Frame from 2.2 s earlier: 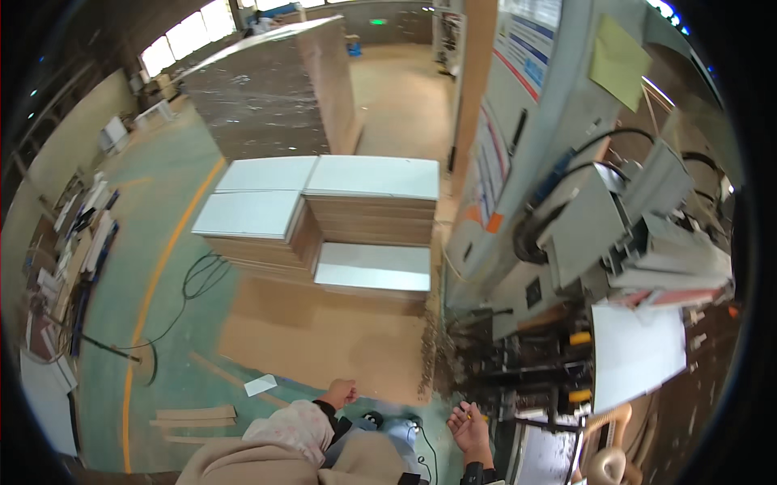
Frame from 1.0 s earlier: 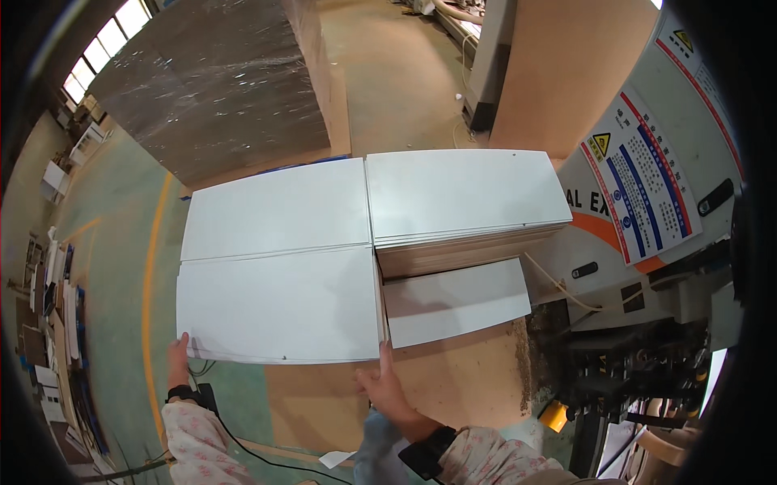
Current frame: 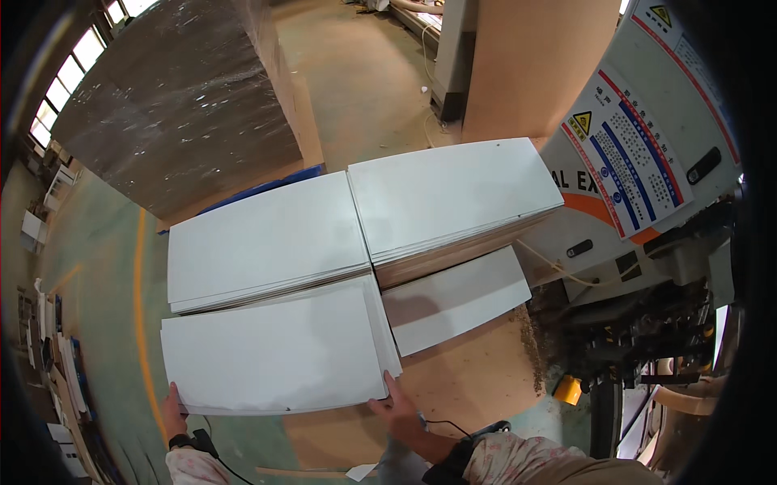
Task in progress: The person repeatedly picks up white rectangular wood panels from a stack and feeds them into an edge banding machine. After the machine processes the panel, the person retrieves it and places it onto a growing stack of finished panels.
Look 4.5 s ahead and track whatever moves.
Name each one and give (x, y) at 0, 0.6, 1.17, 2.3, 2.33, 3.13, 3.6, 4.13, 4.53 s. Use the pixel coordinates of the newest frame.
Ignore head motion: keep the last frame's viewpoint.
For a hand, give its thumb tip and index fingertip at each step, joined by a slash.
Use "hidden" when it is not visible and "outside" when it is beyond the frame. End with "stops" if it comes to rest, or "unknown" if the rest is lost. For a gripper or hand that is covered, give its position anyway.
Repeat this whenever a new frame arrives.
white rectangular wood panel: (272, 352) (270, 365) (533, 471) (715, 363) (714, 358) (723, 305) (722, 307) stops
left hand: (169, 385)/(177, 389) (167, 414)/(172, 413) outside (695, 377)/(682, 376) (693, 374)/(680, 374) (717, 354)/(713, 347) (710, 345)/(706, 339) (705, 373)/(710, 346) (697, 373)/(706, 352)
right hand: (370, 403)/(389, 375) (386, 389)/(399, 369) (582, 413)/(574, 403) unknown

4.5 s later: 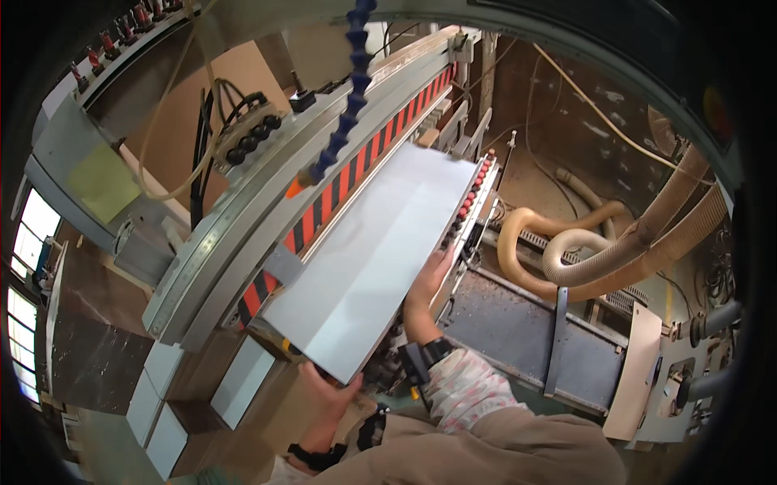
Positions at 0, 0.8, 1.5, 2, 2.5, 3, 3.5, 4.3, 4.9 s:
white rectangular wood panel: (374, 257) (363, 258) (344, 277) (386, 253) (374, 243) (374, 243) (373, 237) (361, 213) hidden
white rectangular wood panel: hidden hidden hidden hidden hidden hidden hidden (389, 246) (567, 417)
left hand: (360, 376)/(319, 358) (320, 353)/(316, 343) (322, 366)/(327, 350) (329, 393)/(341, 394) (330, 419)/(339, 416) (385, 334)/(370, 308) (398, 283)/(378, 270) (368, 247)/(362, 231) (399, 258)/(386, 247)
right hand: (438, 254)/(446, 246) (430, 240)/(445, 230) (458, 213)/(472, 205) (453, 216)/(469, 204) (488, 286)/(481, 285) (527, 339)/(518, 337) (490, 368)/(482, 367) (410, 225)/(400, 232) (530, 430)/(531, 415)

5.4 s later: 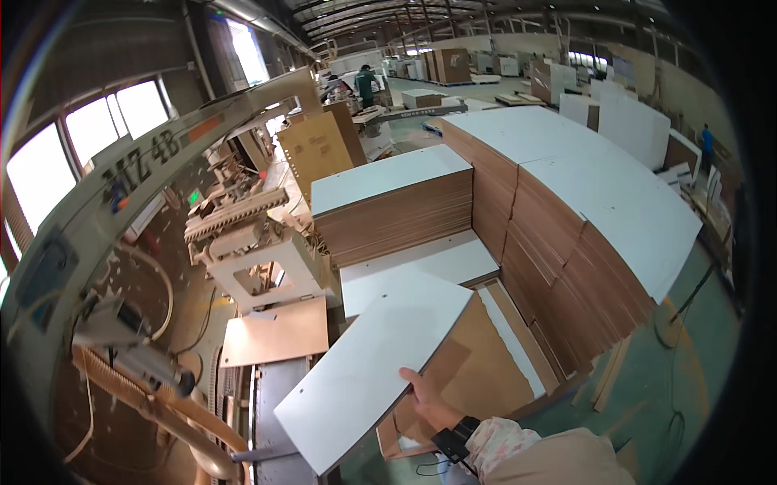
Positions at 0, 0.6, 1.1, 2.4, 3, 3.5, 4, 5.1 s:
white rectangular wood panel: (374, 364) (416, 269) (399, 268) hidden hidden hidden hidden hidden
left hand: outside (336, 330)/(339, 329) (353, 319)/(355, 318) (670, 447)/(667, 444) unknown
right hand: (402, 371)/(401, 366) (432, 298)/(426, 315) (430, 291)/(425, 307) unknown

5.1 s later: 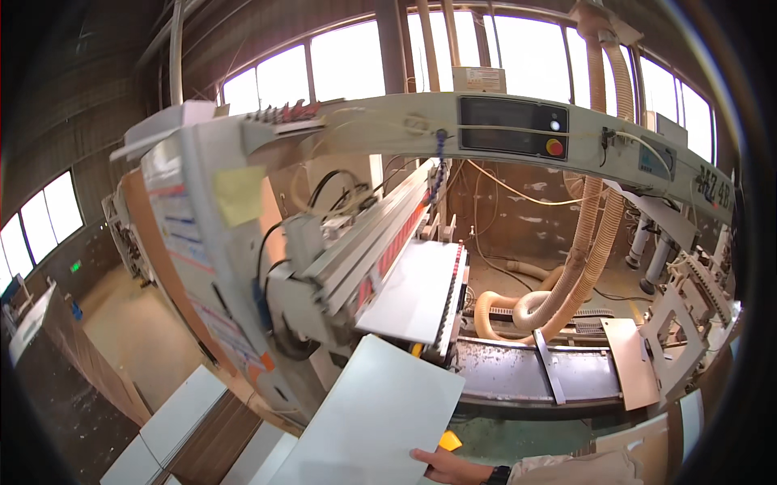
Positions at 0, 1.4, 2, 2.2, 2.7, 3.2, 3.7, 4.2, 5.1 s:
white rectangular wood panel: (370, 424) (418, 278) (414, 287) (416, 288) (414, 288) (401, 289) (414, 285) (415, 281) (425, 275)
left hand: outside (383, 337)/(381, 344) (406, 328)/(398, 340) (410, 327)/(395, 333) (418, 333)/(418, 340) (380, 345)/(378, 343) (394, 361)/(394, 365) (419, 373)/(411, 373) (436, 297)/(423, 291)
right hand: (411, 449)/(405, 439) (439, 266)/(448, 269) (451, 282)/(434, 282) (451, 280)/(440, 280) (460, 289)/(463, 284) (429, 287)/(436, 284) (433, 283)/(440, 282) (438, 286)/(445, 282) (465, 330)/(458, 334)

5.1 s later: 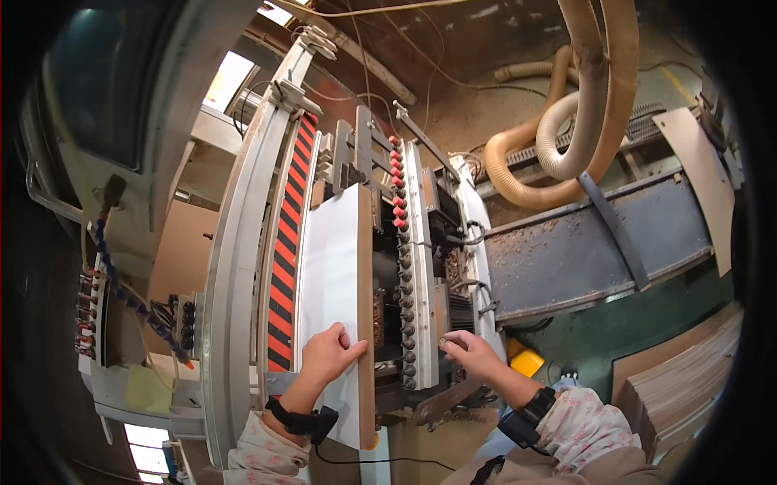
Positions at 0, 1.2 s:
white rectangular wood panel: (336, 309) (316, 302)
left hand: (364, 346)/(342, 348) (329, 357)/(309, 349)
right hand: (445, 346)/(444, 339) (327, 335)/(370, 301)

